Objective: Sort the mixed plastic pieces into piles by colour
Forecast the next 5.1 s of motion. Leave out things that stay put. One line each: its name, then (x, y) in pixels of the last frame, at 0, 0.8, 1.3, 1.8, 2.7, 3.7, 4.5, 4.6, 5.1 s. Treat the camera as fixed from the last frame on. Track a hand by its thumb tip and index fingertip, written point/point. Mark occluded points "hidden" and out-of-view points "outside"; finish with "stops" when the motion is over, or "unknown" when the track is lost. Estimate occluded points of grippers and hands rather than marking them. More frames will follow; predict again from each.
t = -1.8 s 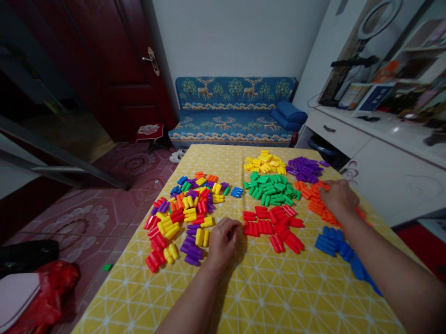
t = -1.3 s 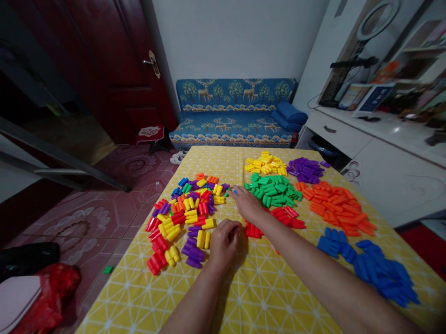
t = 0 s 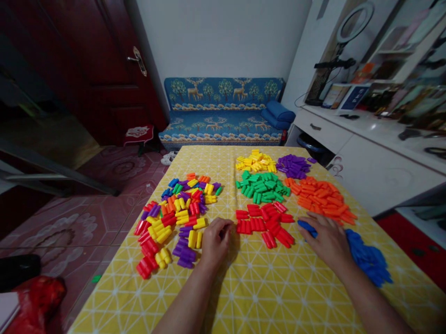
bunch of yellow plastic pieces: (196, 238) (196, 238) (198, 235) (205, 227) (214, 221) (214, 217) (262, 180) (274, 162) (267, 157)
left hand: (228, 227)/(234, 226) (217, 226)/(224, 221) (196, 241)/(203, 229) (200, 223)/(194, 219) (191, 219)/(214, 206) (213, 221)/(208, 208) (223, 227)/(224, 215) stops
right hand: (305, 226)/(302, 220) (215, 231)/(204, 226) (214, 241)/(200, 218) (214, 229)/(209, 226) (218, 229)/(208, 213) (223, 222)/(219, 215) (256, 183)/(258, 181) (267, 166)/(271, 163) (262, 157)/(268, 154)

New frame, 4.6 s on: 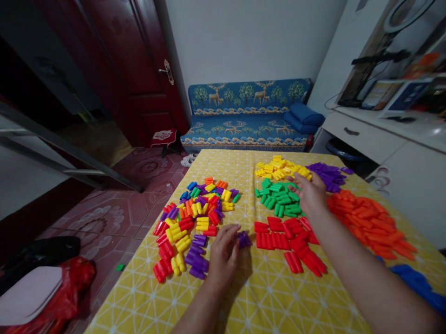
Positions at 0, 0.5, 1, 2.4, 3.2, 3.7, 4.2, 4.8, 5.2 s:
bunch of yellow plastic pieces: (302, 173) (291, 166) hidden hidden hidden hidden hidden hidden hidden
bunch of red plastic pieces: (210, 231) (210, 231) (210, 231) (227, 233) (222, 225) (231, 233) (226, 234) (212, 232) (218, 233)
yellow plastic piece: (202, 224) (202, 224) (202, 224) hidden hidden (241, 241) (240, 247) (248, 243) (235, 239)
left hand: (240, 240)/(242, 228) (239, 238)/(242, 228) (239, 239)/(245, 233) (224, 233)/(231, 224) (223, 229)/(228, 220) (234, 236)/(233, 220) (229, 232)/(226, 219) (212, 225)/(211, 214) (213, 226)/(216, 215)
right hand: (293, 176)/(297, 173) (285, 165)/(291, 162) (274, 175)/(273, 169) (236, 252)/(228, 245) (240, 248)/(235, 232) (241, 243)/(238, 227) (240, 246)/(235, 238) (252, 241)/(248, 232) (236, 246)/(243, 219)

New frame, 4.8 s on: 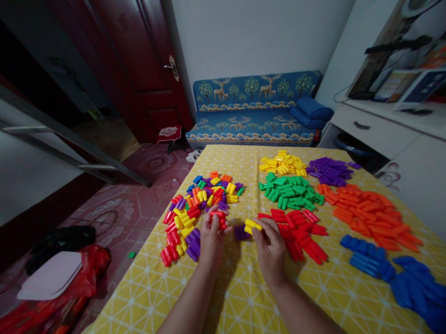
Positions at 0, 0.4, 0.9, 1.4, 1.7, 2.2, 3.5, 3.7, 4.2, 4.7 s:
bunch of red plastic pieces: (218, 219) (224, 220) (250, 226) (261, 225) (270, 220) hidden (270, 220) (276, 219) stops
yellow plastic piece: (252, 225) (240, 221) (224, 215) (224, 215) (224, 215) (224, 215) (224, 215) (224, 215) (224, 215) (216, 212)
left hand: (218, 213)/(217, 205) (219, 215)/(221, 206) (248, 242)/(247, 212) (250, 233)/(249, 222) (245, 229)/(246, 223) (248, 229)/(247, 215) (237, 227)/(243, 219) (233, 230)/(239, 215) (233, 227)/(239, 216) (233, 222)/(236, 211)
right hand: (255, 229)/(252, 221) (240, 233)/(248, 209) (250, 233)/(244, 216) (258, 231)/(259, 218) (269, 224)/(266, 219) unknown

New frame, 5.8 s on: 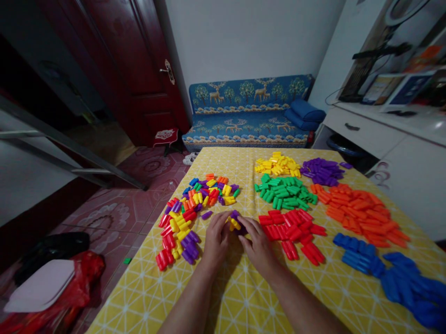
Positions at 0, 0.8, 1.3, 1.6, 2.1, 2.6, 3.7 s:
yellow plastic piece: (236, 224) (230, 218) (240, 211) (240, 211) (240, 211) (239, 210) (225, 218)
bunch of purple plastic pieces: (190, 247) (234, 227) (239, 224) (237, 221) (234, 221) (233, 218) (235, 224)
left hand: (229, 223)/(234, 213) (234, 241)/(229, 220) (234, 220)/(239, 211) (232, 216)/(231, 205) (232, 219)/(230, 208) (224, 220)/(229, 206) (228, 216)/(231, 211)
right hand: (245, 234)/(238, 217) (245, 237)/(239, 212) (247, 233)/(241, 213) (247, 233)/(247, 209) (243, 234)/(236, 228) (248, 221)/(238, 206) (240, 224)/(236, 213)

